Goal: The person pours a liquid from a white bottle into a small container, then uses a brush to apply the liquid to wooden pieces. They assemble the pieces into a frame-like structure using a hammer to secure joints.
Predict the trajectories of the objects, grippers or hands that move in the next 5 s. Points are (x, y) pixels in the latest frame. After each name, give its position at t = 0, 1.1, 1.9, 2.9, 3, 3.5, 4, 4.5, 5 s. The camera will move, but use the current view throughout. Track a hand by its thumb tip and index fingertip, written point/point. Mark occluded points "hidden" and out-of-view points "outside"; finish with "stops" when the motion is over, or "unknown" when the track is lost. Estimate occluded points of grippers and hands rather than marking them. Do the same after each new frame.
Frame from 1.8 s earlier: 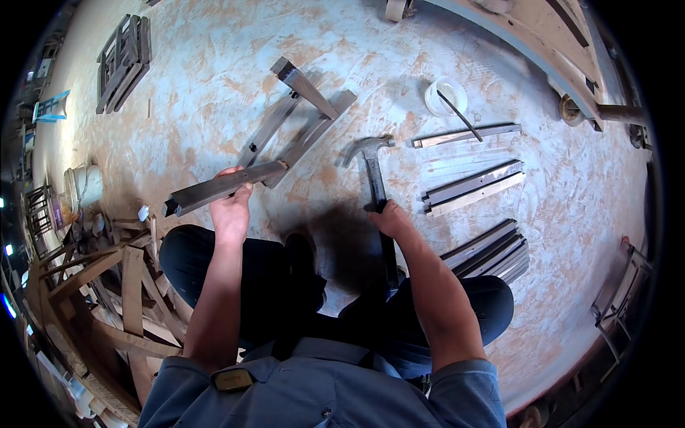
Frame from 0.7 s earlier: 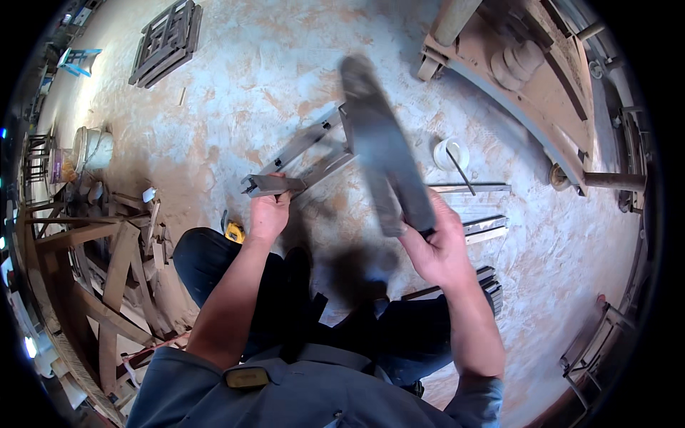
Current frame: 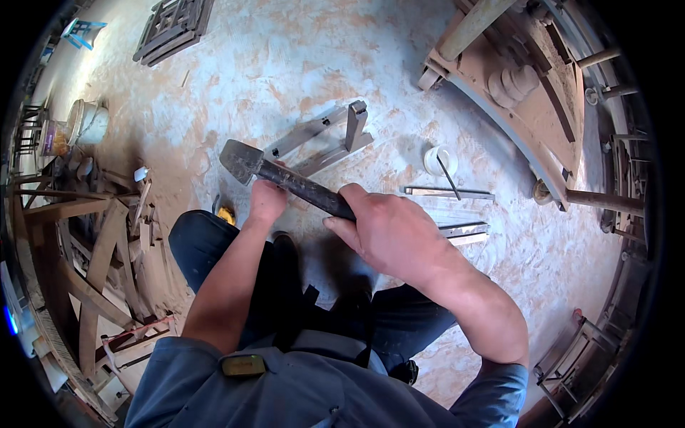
claw hammer with black handle: (305, 188) (303, 197) (355, 287) (479, 178) (463, 179) (454, 193) (444, 189) (440, 189) (423, 119)
curved wooden rail with two crossbars: (319, 162) (311, 164) (315, 167) outside (250, 19) (247, 39) (233, 47) (231, 57) (257, 79)
left hand: (289, 183)/(283, 168) (289, 183)/(285, 170) (305, 185)/(310, 192) (233, 83)/(226, 92) (245, 93)/(238, 102) (254, 101)/(248, 107) (252, 105)/(246, 109) (250, 113)/(245, 118) (253, 130)/(249, 132)
right hand: (338, 229)/(359, 212) (328, 227)/(356, 210) (364, 311)/(382, 298) (466, 208)/(450, 206) (453, 204)/(438, 204) (447, 212)/(432, 215) (437, 210)/(422, 213) (434, 211)/(420, 214) (413, 165)/(421, 157)

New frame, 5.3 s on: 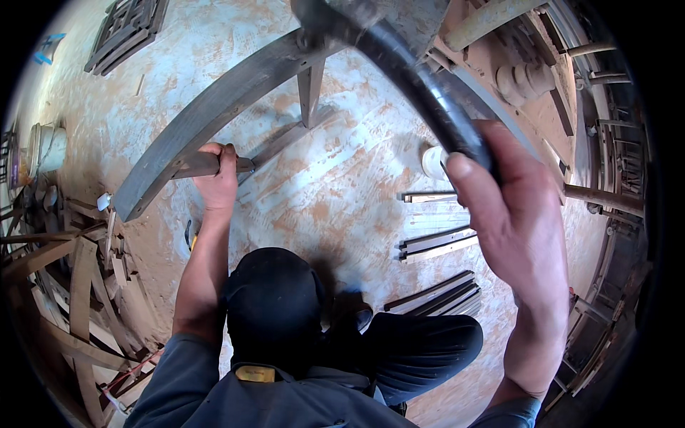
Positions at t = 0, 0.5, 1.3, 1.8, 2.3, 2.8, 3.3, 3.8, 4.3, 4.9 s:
claw hammer with black handle: (428, 98) (419, 93) (473, 84) (432, 109) (411, 95) (357, 211) (294, 164) (294, 166) (315, 177) (346, 227)
curved wooden rail with two crossbars: (230, 94) (229, 93) (238, 94) (218, 84) (217, 79) (230, 103) (231, 112) (232, 110) (233, 112) (227, 125)
left hand: (227, 148)/(221, 151) (225, 150)/(219, 154) (230, 147)/(226, 153) (203, 176)/(182, 155) (157, 153)/(140, 116) (187, 168)/(165, 150) (191, 182)/(170, 179) (190, 178)/(171, 174) (191, 179)/(170, 175) (185, 191)/(167, 171)
right hand: (452, 161)/(458, 142) (443, 158)/(464, 170) (474, 138)/(473, 136) (424, 147)/(444, 151) (407, 121)/(422, 136) (371, 243)/(377, 252) (290, 171)/(313, 168) (290, 174)/(315, 175) (284, 162)/(302, 171) (359, 259)/(368, 255)

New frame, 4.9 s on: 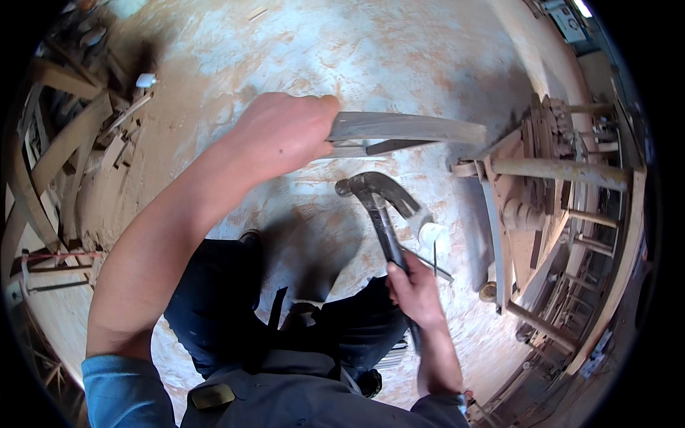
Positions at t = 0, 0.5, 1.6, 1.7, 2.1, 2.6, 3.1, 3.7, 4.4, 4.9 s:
claw hammer with black handle: (389, 241) (436, 187) (421, 178) (434, 176) (422, 183) (478, 190) (509, 188) (475, 197) (481, 197) (506, 186)
curved wooden rail with two crossbars: (369, 126) (353, 119) (379, 114) (396, 117) (386, 114) (376, 118) (384, 114) (390, 122) (391, 120) (387, 117)
left hand: (322, 145)/(317, 120) (316, 141)/(307, 116) (303, 142)/(300, 104) (304, 143)/(304, 101) (300, 144)/(302, 99) (311, 146)/(318, 87) (382, 135)/(367, 109) (385, 142)/(372, 114) (388, 143)/(376, 111) (381, 141)/(370, 108)
right hand: (390, 265)/(388, 267) (439, 231)/(451, 224) (427, 222)/(445, 219) (433, 226)/(448, 221) (421, 226)/(437, 222) (473, 212)/(477, 223) (499, 215)/(492, 218) (473, 216)/(476, 223) (477, 217)/(477, 227) (500, 209)/(492, 223)

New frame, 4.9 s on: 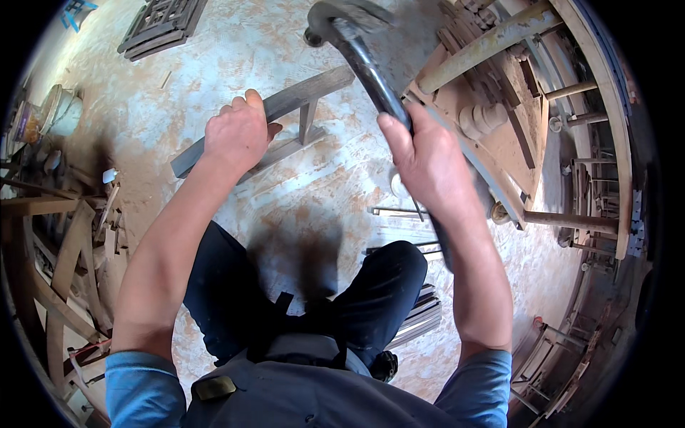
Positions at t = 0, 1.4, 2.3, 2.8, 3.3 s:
claw hammer with black handle: (383, 94) (256, 125) (374, 87) (359, 100) (300, 177)
curved wooden rail with two crossbars: (276, 105) (243, 122) (282, 94) (284, 96) (246, 124)
left hand: (272, 127)/(248, 109) (210, 163)/(192, 152) (271, 118)/(253, 96) (279, 119)/(258, 95) (282, 108)/(273, 119)
right hand: (383, 118)/(400, 138) (269, 169)/(299, 159) (374, 112)/(394, 130) (360, 117)/(380, 130) (302, 212)/(330, 203)

